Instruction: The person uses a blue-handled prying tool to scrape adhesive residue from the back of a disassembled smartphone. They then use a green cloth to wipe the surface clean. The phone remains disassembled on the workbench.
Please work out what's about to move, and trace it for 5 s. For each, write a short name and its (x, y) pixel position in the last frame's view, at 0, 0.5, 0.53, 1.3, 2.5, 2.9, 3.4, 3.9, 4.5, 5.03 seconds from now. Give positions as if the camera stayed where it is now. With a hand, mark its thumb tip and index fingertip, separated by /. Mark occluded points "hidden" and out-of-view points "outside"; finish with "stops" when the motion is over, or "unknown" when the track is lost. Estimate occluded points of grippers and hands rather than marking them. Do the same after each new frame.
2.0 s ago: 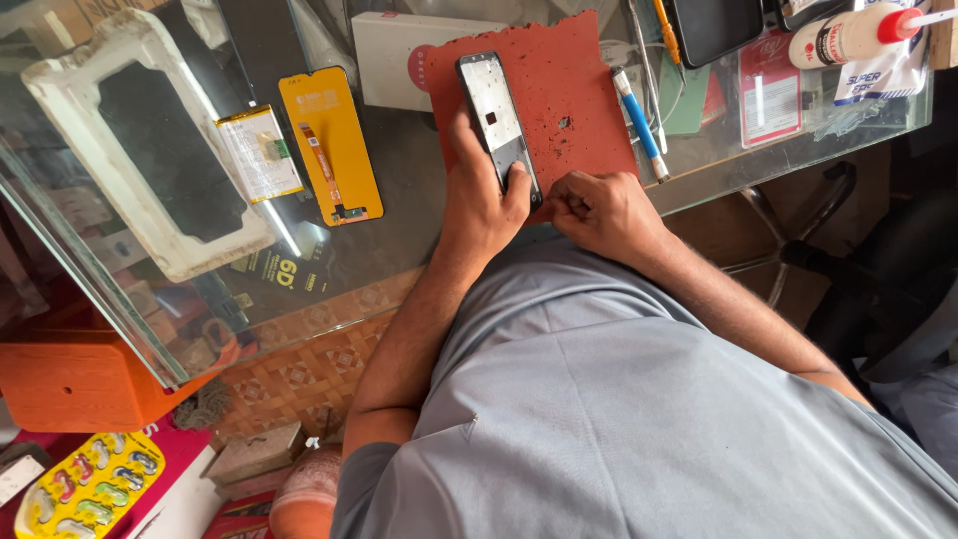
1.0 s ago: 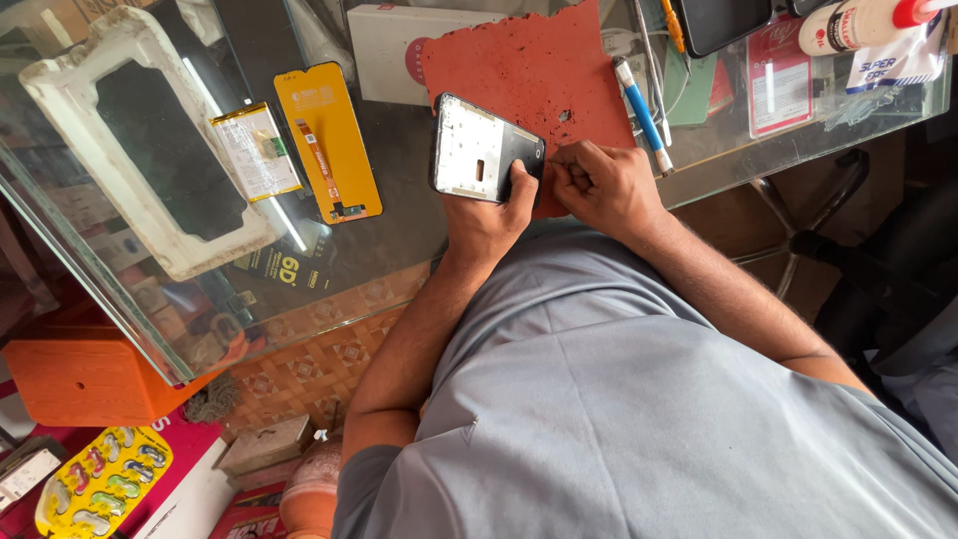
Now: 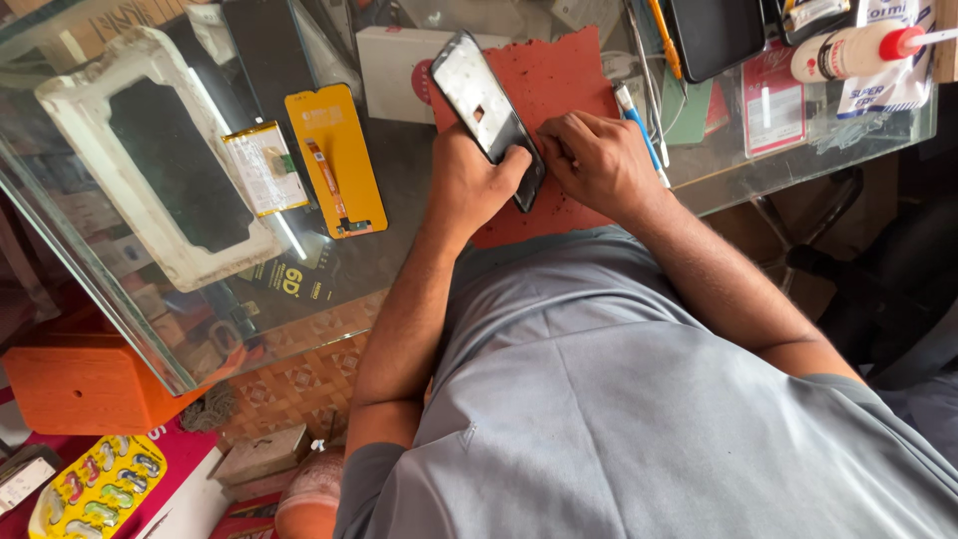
disassembled smartphone frame: (486, 117) (513, 141) (512, 140) (510, 145) (509, 143) (510, 137) (509, 142) (509, 139) (502, 116) (490, 191)
small thin metal blade: hidden hidden hidden hidden (500, 63) (507, 60) (542, 94) (568, 204) (625, 130) (572, 136)
left hand: (516, 145)/(512, 136) (532, 168)/(518, 169) (533, 168)/(519, 165) (534, 164)/(521, 144) (535, 163)/(524, 142) (533, 163)/(519, 145) (532, 164)/(518, 151) (529, 166)/(519, 158) (501, 171)/(474, 101) (485, 133)/(480, 122)
right hand: (549, 142)/(551, 136) (536, 60)/(546, 57) (536, 59)/(545, 54) (495, 73)/(502, 76) (497, 85)/(495, 71) (508, 76)/(522, 72) (532, 97)/(545, 92) (571, 217)/(577, 210) (630, 133)/(639, 137) (577, 145)/(587, 142)

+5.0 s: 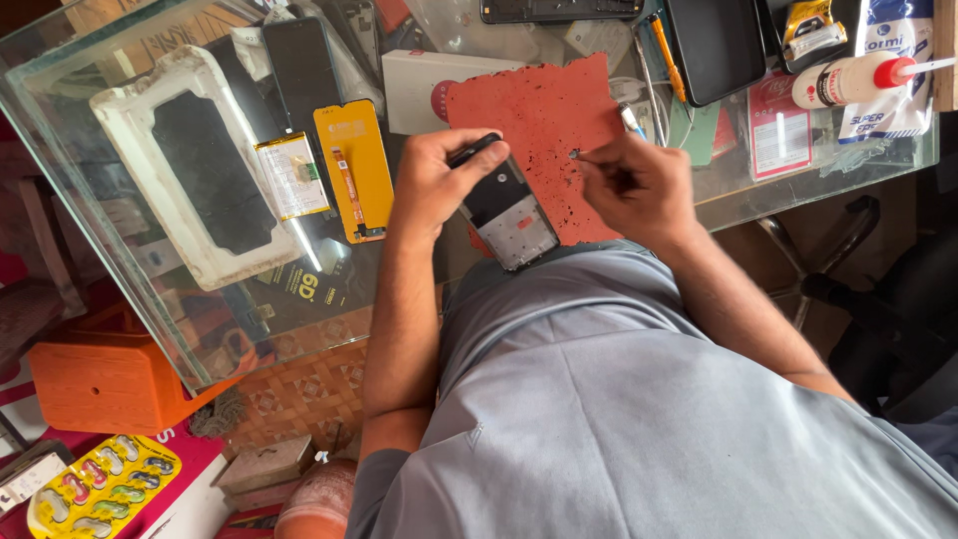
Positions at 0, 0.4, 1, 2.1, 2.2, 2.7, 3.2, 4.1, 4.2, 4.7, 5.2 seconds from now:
disassembled smartphone frame: (503, 205) (525, 192) (528, 192) (529, 193) (527, 191) stops
small thin metal blade: (582, 156) (549, 127) (537, 123) (541, 123) (537, 123) (536, 122) (536, 119) (535, 120) (538, 121) (542, 120) (585, 240)
left hand: (500, 150)/(495, 141) (519, 140)/(511, 128) (521, 136)/(514, 125) stops
right hand: (587, 164)/(597, 162) (546, 134)/(555, 128) (538, 133)/(551, 129) (541, 124)/(557, 130) (537, 126)/(552, 132) (537, 127)/(551, 129) (539, 123)/(553, 129) (539, 126)/(550, 130) (540, 125)/(554, 129) (541, 124)/(555, 128) (573, 237)/(586, 233)

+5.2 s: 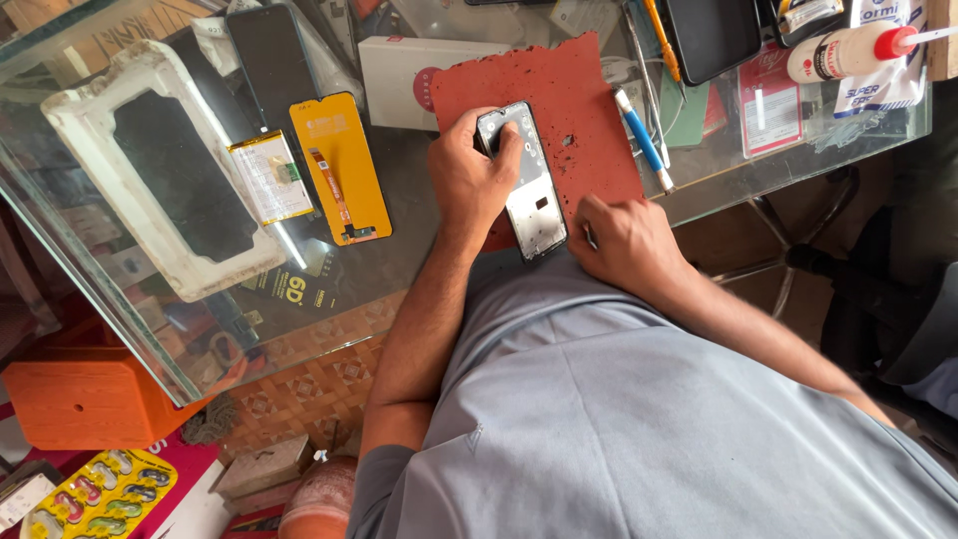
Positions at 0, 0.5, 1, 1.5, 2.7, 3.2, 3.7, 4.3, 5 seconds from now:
blue-handled tool: (642, 138) (642, 138) (639, 137) (562, 119) (585, 125) (576, 121) (546, 124) (579, 120) (756, 245)
left hand: (512, 123)/(504, 115) (500, 111)/(490, 99) (510, 124)/(501, 114) (511, 122)/(503, 116) (511, 117)/(502, 111) (510, 112)/(500, 106) (509, 114)/(503, 106) (507, 113)/(499, 107) (513, 109)/(505, 102)
right hand: (574, 230)/(587, 225) (674, 114)/(670, 87) (625, 143)/(640, 117) (573, 143)/(554, 108) (571, 141)/(552, 101) (564, 138)/(544, 95) (553, 136)/(532, 112) (593, 146)/(574, 109) (752, 246)/(747, 254)

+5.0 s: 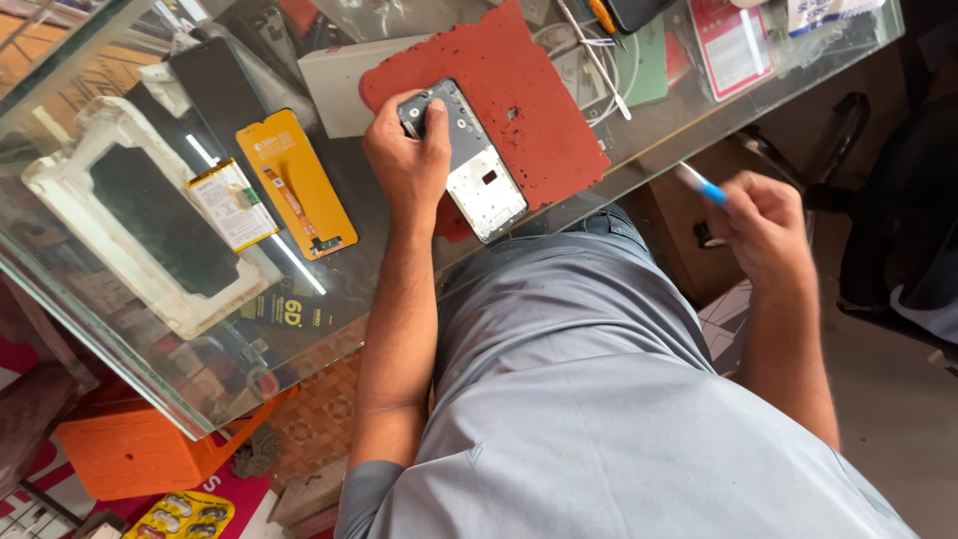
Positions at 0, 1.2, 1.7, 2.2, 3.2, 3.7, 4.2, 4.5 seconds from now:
disassembled smartphone frame: (464, 159) (464, 162) (465, 166) (463, 166) (441, 133) (432, 127) stops
blue-handled tool: (714, 193) (708, 219) (477, 102) (462, 103) (561, 169) (533, 152) (535, 158) (518, 180)
left hand: (435, 103)/(427, 97) (434, 103)/(428, 100) (439, 108)/(430, 99) (435, 106)/(427, 100) (397, 99)/(385, 89) (390, 105)/(377, 94) stops
right hand: (711, 195)/(710, 203) (707, 231)/(734, 239) (506, 128)/(485, 94) (493, 132)/(471, 100) (586, 201)/(568, 165) (551, 201)/(533, 157) (555, 196)/(540, 160) (548, 207)/(526, 175)

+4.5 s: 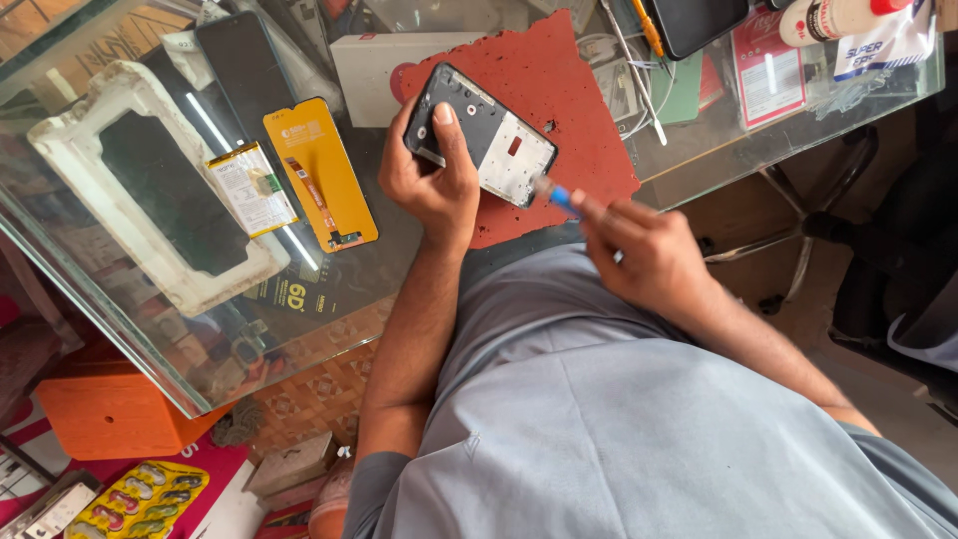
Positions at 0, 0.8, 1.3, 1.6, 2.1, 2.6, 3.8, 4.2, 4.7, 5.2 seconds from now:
disassembled smartphone frame: (481, 135) (503, 171) (498, 170) (468, 161) (458, 158) (460, 152) (458, 157) (487, 177) (491, 170) (492, 171)
blue-handled tool: (563, 198) (514, 110) (525, 104) (550, 125) (527, 117) (524, 107) (543, 117) (521, 104) (524, 101) (527, 132)
left hand: (442, 108)/(429, 94) (486, 107)/(477, 99) (484, 107)/(477, 99) (487, 106)/(468, 106) (494, 113)/(480, 102) (494, 104)/(489, 94) (496, 106)/(478, 86) (492, 105)/(480, 100) stops
right hand: (590, 228)/(573, 195) (542, 145)/(526, 108) (553, 143)/(536, 106) (555, 150)/(557, 95) (569, 154)/(529, 106) (563, 142)/(523, 105) (556, 146)/(517, 101) (557, 142)/(519, 99) (556, 138)/(519, 95) (560, 144)/(518, 108)

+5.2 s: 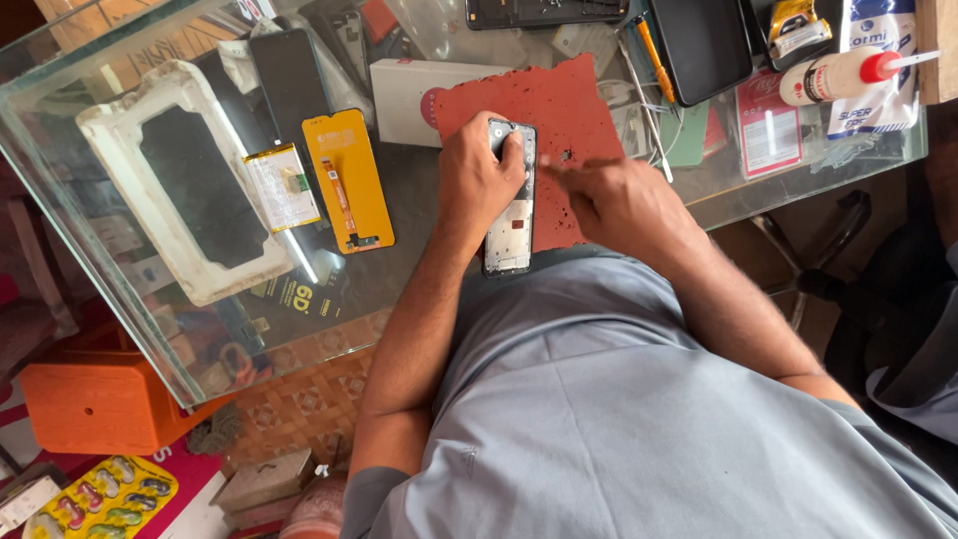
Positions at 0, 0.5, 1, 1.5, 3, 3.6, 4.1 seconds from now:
blue-handled tool: (548, 165) (543, 141) (542, 132) (540, 130) (545, 125) (524, 106) (527, 109)
right hand: (578, 178)/(542, 142) (573, 173)/(543, 136) (573, 169)/(539, 130) (574, 162)/(541, 125) (581, 162)/(546, 124) (552, 146)/(522, 103) (546, 150)/(529, 102)

